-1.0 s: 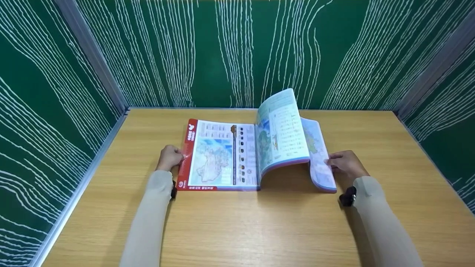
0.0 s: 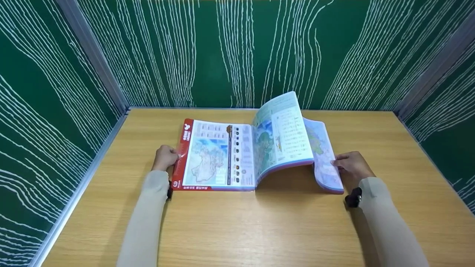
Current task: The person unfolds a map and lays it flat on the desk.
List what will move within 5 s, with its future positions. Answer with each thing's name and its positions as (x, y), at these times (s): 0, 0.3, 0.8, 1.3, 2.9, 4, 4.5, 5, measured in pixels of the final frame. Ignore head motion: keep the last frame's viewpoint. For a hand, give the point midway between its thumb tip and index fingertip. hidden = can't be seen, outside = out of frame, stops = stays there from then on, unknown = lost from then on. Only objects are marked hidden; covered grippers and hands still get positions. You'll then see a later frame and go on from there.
laminated trifold map: (272, 144) (273, 144) (271, 144) (271, 145) (269, 148) (269, 151) (269, 153) (268, 154)
left hand: (188, 154) (187, 155) (185, 154) (182, 155) (174, 155) (170, 152) stops
right hand: (342, 160) (345, 159) (348, 159) (352, 160) unknown

